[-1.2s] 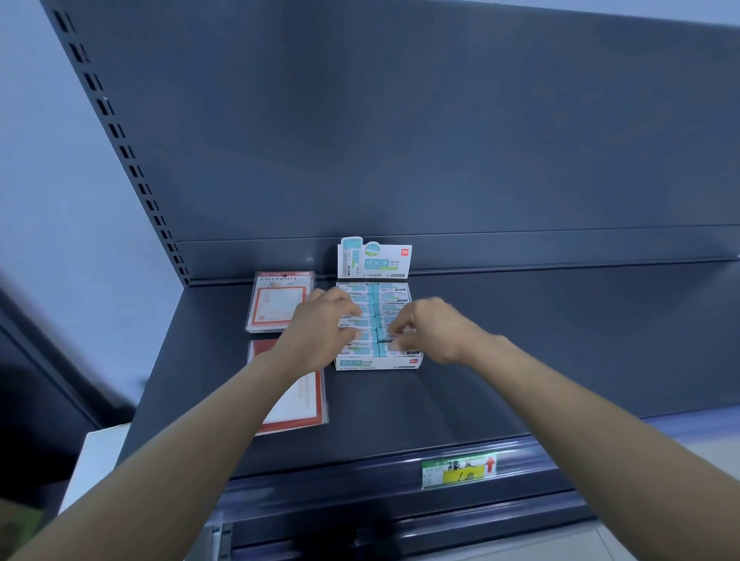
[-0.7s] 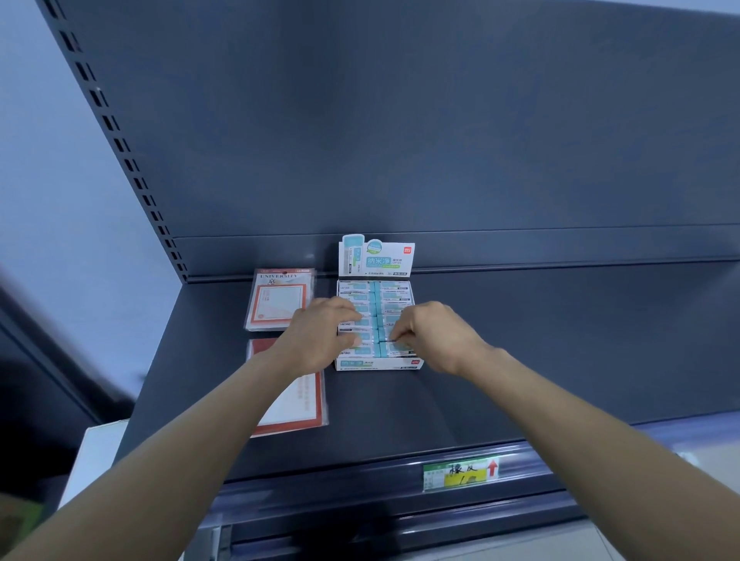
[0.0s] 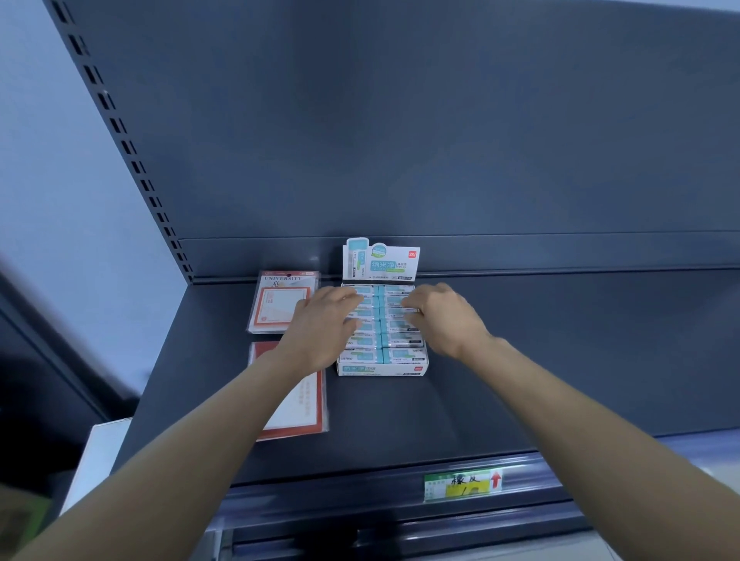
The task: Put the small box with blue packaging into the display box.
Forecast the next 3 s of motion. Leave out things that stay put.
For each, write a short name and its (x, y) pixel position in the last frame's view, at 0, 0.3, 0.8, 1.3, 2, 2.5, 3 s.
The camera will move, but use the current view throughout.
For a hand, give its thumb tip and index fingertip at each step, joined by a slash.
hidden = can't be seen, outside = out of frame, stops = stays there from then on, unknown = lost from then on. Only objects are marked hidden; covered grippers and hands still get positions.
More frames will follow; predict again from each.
right hand: (410, 311)/(410, 315) (400, 321)/(396, 325) (400, 306)/(394, 308) (407, 297)/(398, 297) (405, 299)/(399, 301) (408, 307)/(402, 289) (413, 304)/(419, 281)

